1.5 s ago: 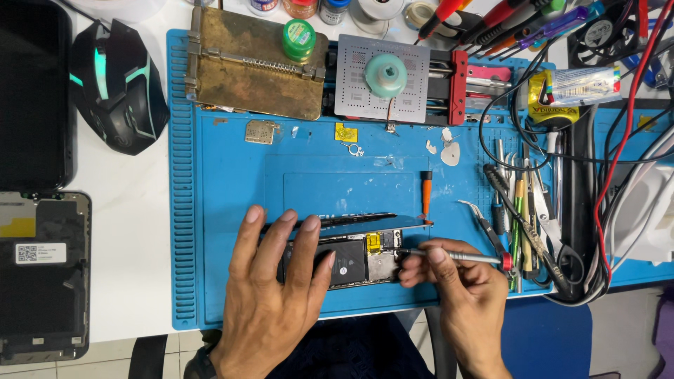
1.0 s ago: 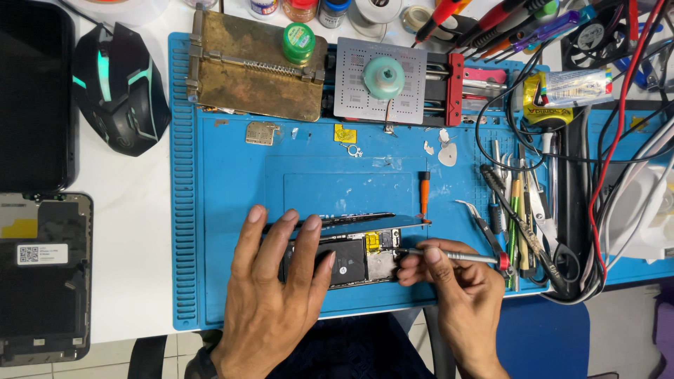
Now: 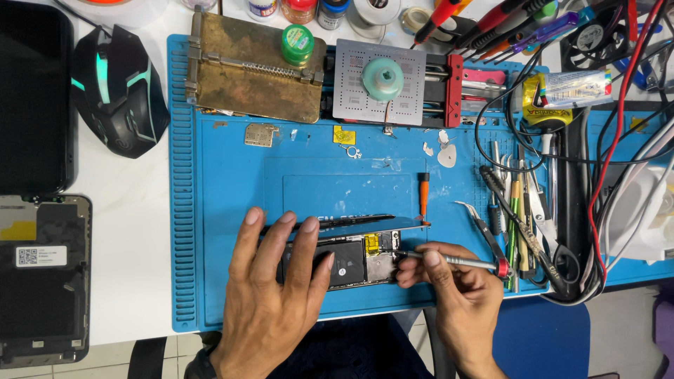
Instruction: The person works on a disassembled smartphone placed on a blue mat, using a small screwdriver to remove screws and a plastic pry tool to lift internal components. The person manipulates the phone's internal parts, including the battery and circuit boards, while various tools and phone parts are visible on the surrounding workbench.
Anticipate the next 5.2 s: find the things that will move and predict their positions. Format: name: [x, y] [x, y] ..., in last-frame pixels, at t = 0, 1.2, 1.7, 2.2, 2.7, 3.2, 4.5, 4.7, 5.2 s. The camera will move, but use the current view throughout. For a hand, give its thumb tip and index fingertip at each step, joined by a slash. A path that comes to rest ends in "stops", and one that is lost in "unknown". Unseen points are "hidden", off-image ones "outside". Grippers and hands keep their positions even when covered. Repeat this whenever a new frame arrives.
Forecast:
silver screwdriver with red cap: [456, 260] [425, 297] [412, 300] [431, 315] [399, 313] [395, 313] [409, 307] [403, 300] [401, 296]
opened smartphone with hinged screen: [344, 254] [351, 252] [352, 251] [349, 253] [344, 262] [342, 265] [343, 267] stops
left hand: [334, 258]/[312, 225] [326, 250]/[300, 224] [325, 246]/[301, 223] [327, 248]/[306, 221] [312, 259]/[307, 221] [308, 256]/[309, 222] [299, 264]/[308, 224] [296, 264]/[310, 223] [292, 272]/[299, 221]
right hand: [430, 254]/[415, 251] [426, 320]/[422, 290] [404, 303]/[394, 283] [415, 306]/[404, 283] [385, 299]/[387, 287] [384, 298]/[382, 285] [393, 288]/[397, 277] [389, 284]/[392, 274] [386, 280]/[389, 267]

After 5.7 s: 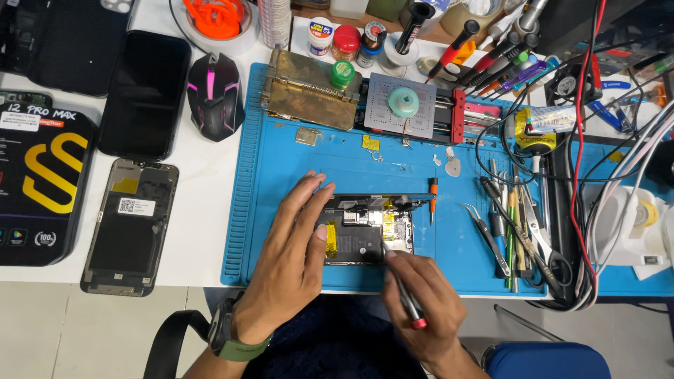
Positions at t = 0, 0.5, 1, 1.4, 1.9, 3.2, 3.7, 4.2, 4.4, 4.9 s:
silver screwdriver with red cap: [401, 285] [382, 273] [389, 278] [385, 277] [384, 274] [478, 255] [477, 240] stops
black curved tweezers: [489, 239] [489, 239] [489, 239] [489, 239] [489, 239] [489, 239] [489, 239] [502, 228] [458, 263] [367, 230]
right hand: [385, 274]/[389, 259] [372, 262]/[373, 249] [381, 268]/[382, 255] [378, 266]/[377, 254] [376, 265]/[377, 254] [461, 251]/[468, 229] [498, 242]/[500, 234] [511, 231]/[521, 235] [441, 258]/[445, 238] [368, 238]/[363, 218]

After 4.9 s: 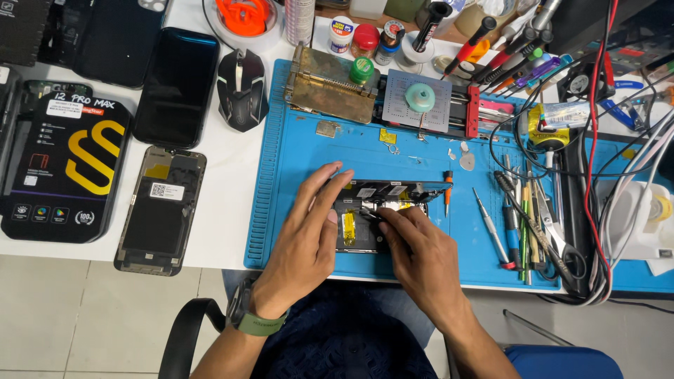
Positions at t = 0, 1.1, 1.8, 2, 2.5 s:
black curved tweezers: [383, 218] [380, 219] [373, 235] [371, 246] [381, 268]
strip of yellow tape: [349, 227] [349, 227] [349, 231] [348, 234] [352, 250]
right hand: [384, 226]/[379, 207] [384, 225]/[380, 210] [383, 239]/[378, 233] [386, 249]/[380, 242] [391, 274]/[386, 264]

